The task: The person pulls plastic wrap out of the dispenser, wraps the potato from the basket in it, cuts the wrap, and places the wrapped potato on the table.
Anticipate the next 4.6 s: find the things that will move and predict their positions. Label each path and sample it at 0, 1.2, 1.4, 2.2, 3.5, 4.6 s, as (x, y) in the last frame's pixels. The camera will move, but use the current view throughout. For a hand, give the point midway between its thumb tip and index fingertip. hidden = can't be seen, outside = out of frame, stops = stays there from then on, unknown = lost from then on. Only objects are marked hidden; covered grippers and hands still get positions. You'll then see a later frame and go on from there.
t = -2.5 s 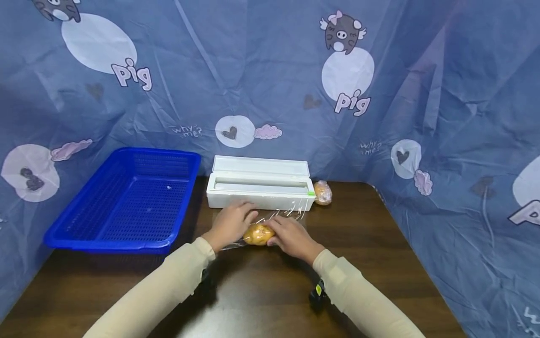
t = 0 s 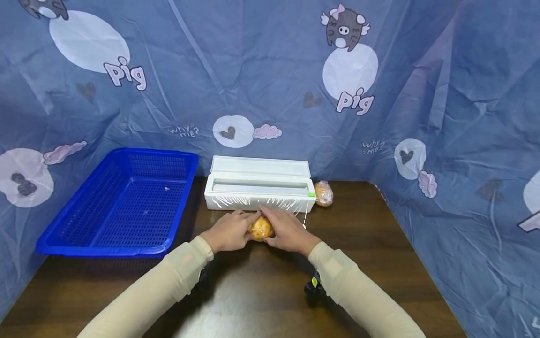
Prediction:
clear plastic wrap sheet: (265, 214) (282, 224) (289, 223) stops
left hand: (257, 221) (263, 221) (272, 216) (310, 196) (306, 196) (255, 194)
right hand: (260, 219) (292, 195) (300, 195) (306, 197) stops

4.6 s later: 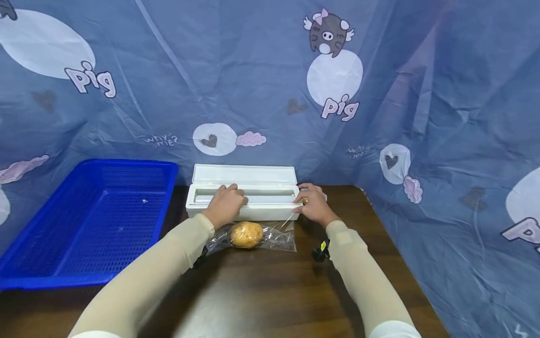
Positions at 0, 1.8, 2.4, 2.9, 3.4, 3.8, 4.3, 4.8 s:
yellow potato: (246, 235) (246, 235) (248, 236) (249, 240) (249, 248) (247, 253) (248, 264) (248, 261)
clear plastic wrap sheet: (263, 236) (263, 236) (249, 230) (250, 236) (249, 246) (247, 255) (247, 266) (247, 262)
left hand: (239, 204) (230, 212) (245, 234) (245, 238) (246, 247) (244, 252) (244, 257) (247, 251)
right hand: (290, 205) (281, 202) (246, 232) (246, 237) (245, 247) (246, 253) (247, 255) (246, 245)

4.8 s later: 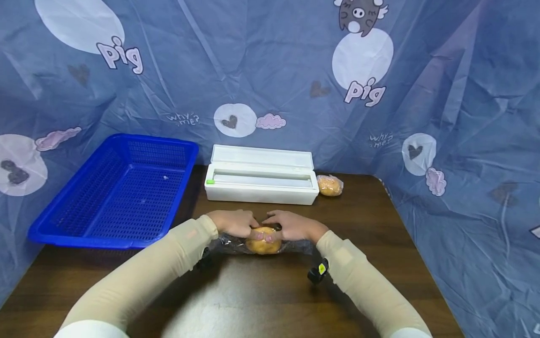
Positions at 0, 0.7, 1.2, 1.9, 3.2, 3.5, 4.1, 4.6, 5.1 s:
yellow potato: (264, 240) (262, 239) (269, 237) (267, 232) (267, 234) (269, 238) (271, 245) (275, 251) (278, 253)
clear plastic wrap sheet: (264, 241) (261, 239) (268, 235) (266, 232) (266, 234) (269, 239) (272, 244) (275, 251) (278, 254)
left hand: (262, 233) (262, 220) (265, 231) (258, 230) (251, 226) (254, 236) (260, 253) (268, 260) (270, 260)
right hand: (261, 227) (259, 230) (260, 229) (267, 226) (274, 236) (282, 240) (293, 201) (306, 207) (285, 222)

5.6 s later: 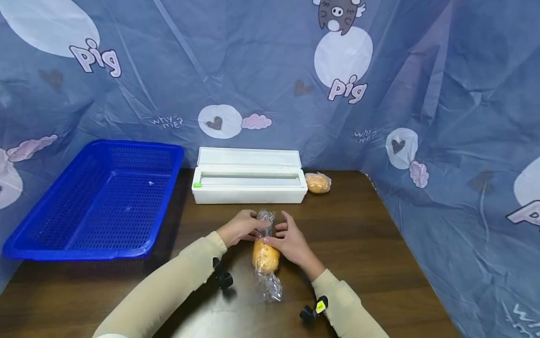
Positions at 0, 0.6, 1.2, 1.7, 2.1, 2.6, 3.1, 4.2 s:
clear plastic wrap sheet: (267, 256) (265, 257) (266, 270) (265, 274) (270, 271) (270, 257) (267, 258) (258, 255)
left hand: (263, 218) (273, 220) (268, 237) (258, 252) (265, 254) (268, 250) (265, 242) (257, 238)
right hand: (271, 220) (271, 258) (264, 257) (267, 258) (263, 258) (267, 253) (265, 248) (260, 239)

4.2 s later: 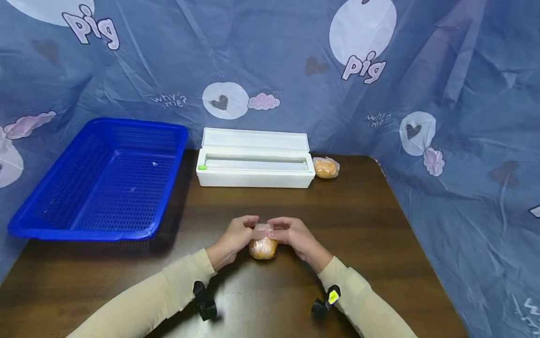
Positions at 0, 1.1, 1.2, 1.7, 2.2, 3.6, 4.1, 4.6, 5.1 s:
yellow potato: (263, 244) (264, 242) (264, 242) (265, 237) (278, 216) (354, 160) (352, 166) (347, 171) (347, 169)
clear plastic wrap sheet: (263, 241) (264, 241) (264, 240) (265, 236) (278, 214) (354, 160) (353, 165) (348, 170) (347, 168)
left hand: (263, 224) (261, 221) (261, 221) (263, 214) (269, 196) (218, 192) (179, 193) (179, 197) (184, 195)
right hand: (266, 225) (263, 221) (263, 220) (259, 228) (273, 209) (349, 160) (349, 165) (343, 170) (343, 166)

